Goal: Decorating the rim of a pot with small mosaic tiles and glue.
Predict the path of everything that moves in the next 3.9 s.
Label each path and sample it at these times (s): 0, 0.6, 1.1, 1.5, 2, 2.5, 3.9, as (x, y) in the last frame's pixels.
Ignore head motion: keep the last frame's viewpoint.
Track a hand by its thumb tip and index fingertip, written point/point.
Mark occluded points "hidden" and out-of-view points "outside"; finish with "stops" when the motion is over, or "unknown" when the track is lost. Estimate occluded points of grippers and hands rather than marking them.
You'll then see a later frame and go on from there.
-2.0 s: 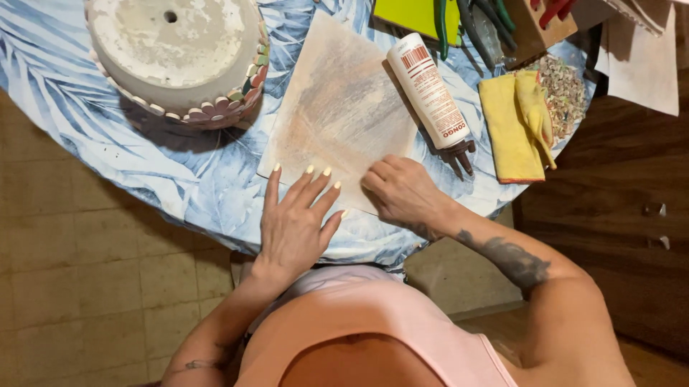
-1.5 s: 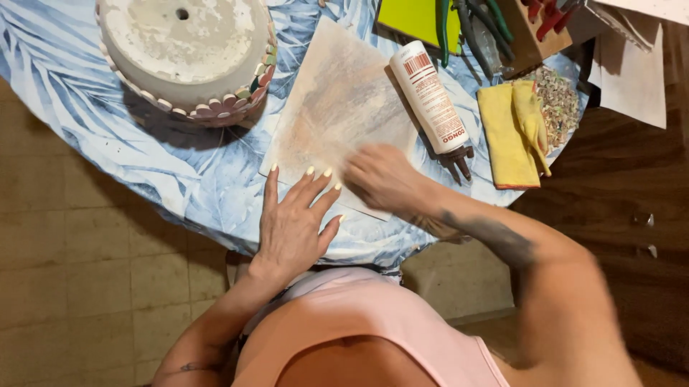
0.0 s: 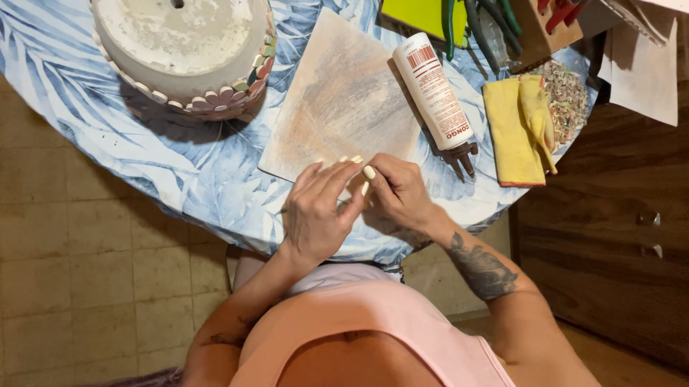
left hand: (362, 187)/(362, 167) (356, 222)/(343, 185) (356, 228)/(342, 186) (356, 231)/(341, 185) (354, 234)/(340, 187) (355, 238)/(339, 187) (346, 199)/(340, 175)
right hand: (367, 168)/(367, 180) (299, 103)/(308, 102) (328, 157)/(336, 152) (367, 185)/(373, 183) (306, 136)/(317, 134) (283, 103)/(292, 102) (368, 179)/(381, 181)

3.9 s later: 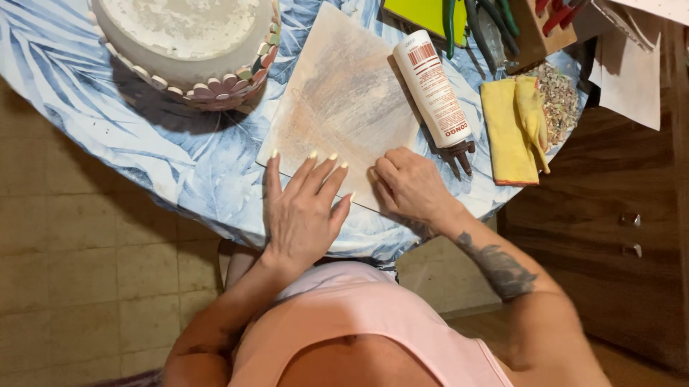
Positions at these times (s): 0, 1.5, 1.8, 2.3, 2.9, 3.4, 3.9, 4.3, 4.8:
small lime-green mosaic tile: hidden hidden hidden (377, 163) (369, 164) (364, 166) (365, 163) hidden hidden
left hand: (351, 193)/(345, 168) (346, 220)/(338, 180) (346, 220)/(337, 180) (366, 179)/(374, 150) (363, 172)/(370, 160) (358, 172)/(362, 163) (356, 173)/(362, 163) (354, 194)/(348, 175) (348, 215)/(340, 184)
right hand: (372, 174)/(384, 176) (338, 161)/(348, 155) (320, 149)/(330, 142) (385, 163)/(381, 178) (375, 158)/(370, 176) (366, 161)/(361, 177) (371, 157)/(359, 177) (367, 167)/(368, 176) (293, 113)/(307, 116)

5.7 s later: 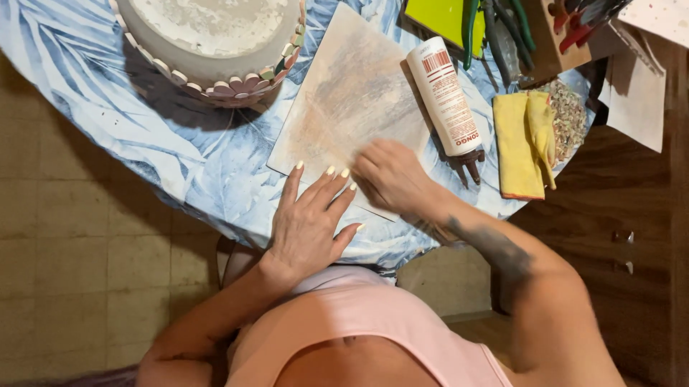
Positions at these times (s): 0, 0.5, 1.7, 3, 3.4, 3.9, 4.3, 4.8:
left hand: (361, 224)/(354, 191) (363, 228)/(356, 191) (376, 189)/(382, 175) (369, 199)/(375, 179) (369, 195)/(376, 181) (364, 223)/(352, 187) (364, 230)/(352, 188) (360, 233)/(350, 188)
right hand: (349, 173)/(363, 173) (318, 127)/(332, 128) (386, 172)/(376, 188) (384, 181)/(378, 197) (379, 181)/(372, 199) (372, 183)/(384, 178) (329, 144)/(339, 138) (299, 105)/(316, 108)

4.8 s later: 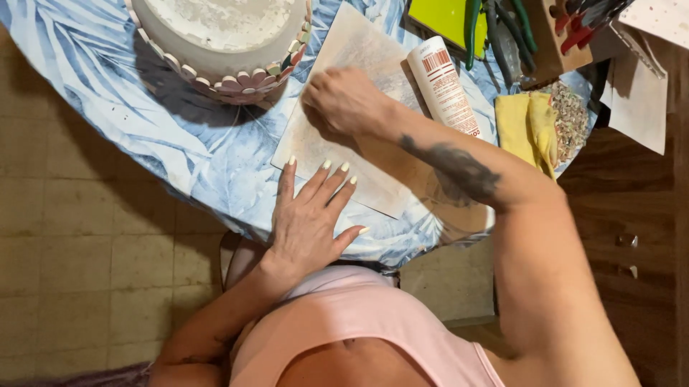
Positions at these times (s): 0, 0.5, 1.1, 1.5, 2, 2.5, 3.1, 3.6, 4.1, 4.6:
small lime-green mosaic tile: hidden hidden (385, 182) hidden hidden hidden hidden (387, 155) (384, 157) (384, 174)
left hand: (362, 228)/(353, 183) (371, 197)/(372, 168) (375, 191)/(385, 178) (367, 193)/(366, 175) (359, 207)/(355, 183) (360, 213)/(356, 183) (368, 206)/(365, 175) (379, 171)/(391, 139) (380, 172)/(391, 141) (380, 187)/(377, 173)
right hand: (303, 101)/(320, 105) (400, 194)/(402, 196) (392, 176)/(386, 194) (387, 173)/(394, 178) (341, 139)/(351, 146) (375, 171)/(384, 176) (406, 176)/(417, 176) (393, 151)/(378, 167) (393, 156)/(375, 172) (390, 169)/(390, 165)

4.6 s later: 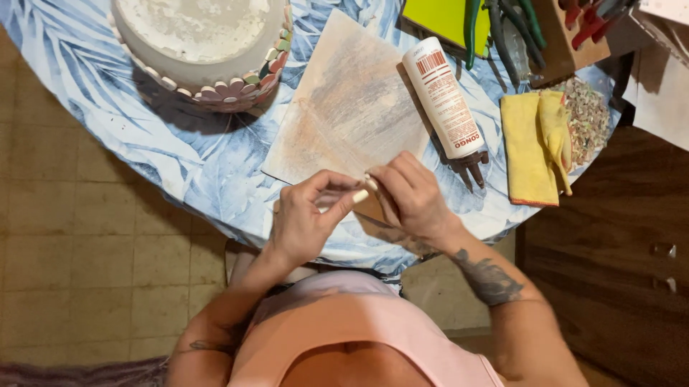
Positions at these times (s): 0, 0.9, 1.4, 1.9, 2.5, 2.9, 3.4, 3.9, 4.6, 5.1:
small lime-green mosaic tile: (363, 183) (337, 173) (323, 168) hidden hidden hidden hidden hidden hidden hidden
white glue bottle with dark nozzle: (446, 102) (446, 102) (446, 102) (442, 98) (563, 104) (561, 118) (558, 118) (556, 120) (448, 105) (439, 98)
left hand: (357, 197)/(356, 181) (364, 186)/(367, 186) (312, 171)/(322, 170) (322, 168)/(323, 163) (360, 183)/(358, 180) (362, 187)/(360, 185) (358, 187)/(358, 187) (356, 190)/(356, 190) (329, 180)/(329, 185) (302, 158)/(303, 175)
right hand: (368, 179)/(370, 173) (371, 189)/(364, 172) (334, 161)/(325, 143) (434, 129)/(468, 89) (508, 156)/(545, 79) (497, 167)/(558, 116) (491, 166)/(552, 110) (491, 167)/(551, 116) (448, 124)/(472, 105) (312, 156)/(305, 155)

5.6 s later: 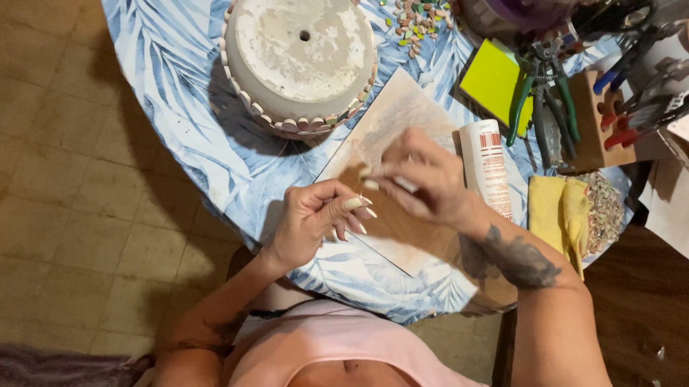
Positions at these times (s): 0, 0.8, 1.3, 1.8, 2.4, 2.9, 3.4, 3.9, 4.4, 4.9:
small lime-green mosaic tile: (363, 172) (336, 114) stops
left hand: (358, 198)/(363, 210) (353, 200)/(351, 208) (350, 192)/(348, 209) stops
right hand: (372, 178)/(374, 175) (348, 111)/(344, 112) (345, 110)/(340, 112) (369, 123)/(369, 113) (358, 136)/(352, 121) (354, 140)/(345, 116) (360, 153)/(349, 131) (355, 145)/(354, 122) (352, 136)/(351, 120) (356, 139)/(353, 125)

